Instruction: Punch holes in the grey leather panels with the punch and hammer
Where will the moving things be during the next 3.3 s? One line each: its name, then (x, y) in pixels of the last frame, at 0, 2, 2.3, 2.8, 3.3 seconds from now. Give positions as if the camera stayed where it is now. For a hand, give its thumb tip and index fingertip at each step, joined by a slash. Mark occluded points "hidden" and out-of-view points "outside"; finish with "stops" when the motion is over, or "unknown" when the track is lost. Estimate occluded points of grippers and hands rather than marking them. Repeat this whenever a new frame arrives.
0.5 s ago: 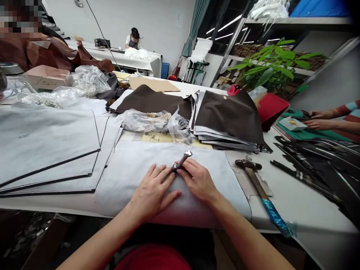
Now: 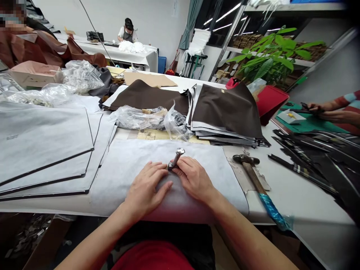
steel punch: (175, 159) (138, 115) (141, 121) stops
hammer with blue-wrapped handle: (259, 186) hidden (275, 183) (303, 201) (303, 201)
grey and brown leather panel: (170, 180) (170, 180) (170, 180) (179, 179) (224, 142)
left hand: (170, 181)/(170, 171) (141, 125)/(141, 128) (147, 134)/(144, 133) (169, 141)/(166, 146) (243, 66)/(227, 75)

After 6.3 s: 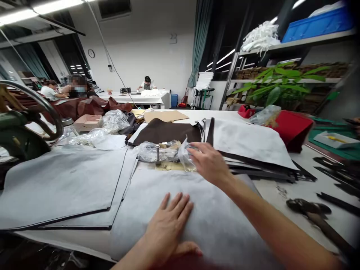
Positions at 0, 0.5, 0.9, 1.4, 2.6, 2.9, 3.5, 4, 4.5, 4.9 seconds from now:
small dark metal plate: hidden hidden hidden hidden hidden hidden hidden hidden (197, 153) (196, 164)
right hand: (193, 158)/(187, 153) (161, 154)/(159, 155) unknown

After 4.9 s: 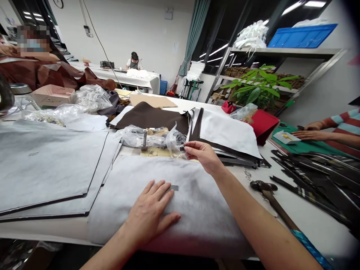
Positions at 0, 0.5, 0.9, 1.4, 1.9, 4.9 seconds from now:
steel punch: (145, 140) (145, 140) (145, 140) (145, 140) (164, 142) (147, 140)
hammer with blue-wrapped handle: (283, 214) (283, 214) (283, 214) (283, 214) (283, 214) (270, 207)
small dark metal plate: (182, 148) (173, 186) stops
left hand: (179, 215)/(175, 193) (179, 215)/(175, 191) (178, 215)/(175, 190) (180, 215)/(176, 190) (179, 214)/(175, 190) (152, 154)/(149, 146)
right hand: (183, 148)/(183, 146) (178, 189)/(172, 187) (179, 188)/(172, 187) (169, 165)/(164, 161) (161, 156)/(160, 156) (276, 217)/(277, 205)

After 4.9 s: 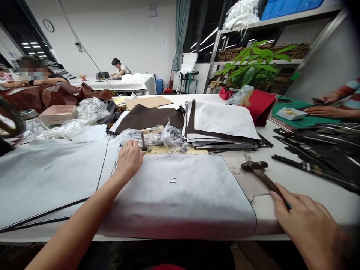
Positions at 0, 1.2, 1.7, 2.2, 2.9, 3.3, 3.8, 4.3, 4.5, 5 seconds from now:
grey and brown leather panel: (175, 194) (235, 89) (216, 119) stops
grey and brown leather panel: (51, 176) (51, 176) (51, 176) (31, 180) (138, 218) (177, 198) (169, 190) stops
small silver metal plate: hidden hidden hidden hidden hidden hidden hidden (144, 127) (157, 138) (172, 179)
left hand: (149, 153)/(145, 146) (217, 79)/(212, 82) (149, 177)/(156, 166) (69, 193)/(77, 191) (104, 180)/(104, 179) (176, 193)/(172, 163) (177, 194)/(179, 179) (174, 191)/(174, 182) (181, 206)/(174, 181) (178, 205)/(173, 183)
right hand: (278, 195)/(279, 183) (262, 103)/(264, 95) unknown

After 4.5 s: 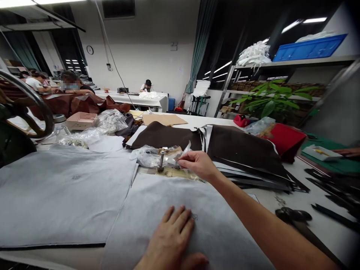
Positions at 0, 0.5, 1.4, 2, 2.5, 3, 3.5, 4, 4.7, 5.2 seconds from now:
small silver metal plate: (178, 161) (193, 215) (190, 214) (191, 213) (191, 213) (193, 215) (193, 215) (193, 215) hidden hidden
small dark metal plate: hidden hidden hidden hidden hidden hidden hidden (202, 172) (192, 215) (190, 214)
left hand: (207, 259)/(196, 219) (203, 255)/(194, 221) (202, 254)/(194, 220) (201, 253)/(194, 218) (202, 252)/(193, 218) (203, 253)/(196, 220) (200, 251)/(195, 222) (203, 252)/(195, 223) stops
right hand: (178, 161)/(177, 163) (198, 220)/(192, 210) (199, 219)/(190, 216) (201, 220)/(191, 214) (201, 222)/(192, 216) (203, 223)/(194, 210) (191, 162)/(194, 161) (204, 174)/(200, 175) (197, 220)/(191, 215) (198, 221)/(190, 216)

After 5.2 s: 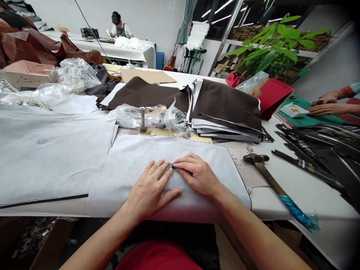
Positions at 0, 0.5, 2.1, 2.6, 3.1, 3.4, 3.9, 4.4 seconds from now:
steel punch: (143, 119) (143, 119) (174, 156) (176, 155) (176, 156) (152, 127) (143, 121) (143, 121)
hammer with blue-wrapped handle: (273, 185) (273, 185) (272, 180) (258, 161) (234, 129) (271, 175) (277, 182) (277, 182)
grey and brown leather panel: (170, 176) (170, 176) (170, 176) (170, 176) (170, 176) (170, 176) (170, 176) (184, 167)
left hand: (179, 191)/(174, 168) (181, 190)/(176, 168) (178, 165)/(173, 171) (177, 166)/(172, 170) (177, 167)/(172, 171) (156, 139)/(158, 141) (147, 139)/(143, 136) (151, 146)/(147, 148)
right hand: (179, 169)/(172, 166) (153, 132)/(150, 125) (262, 171)/(271, 166) unknown

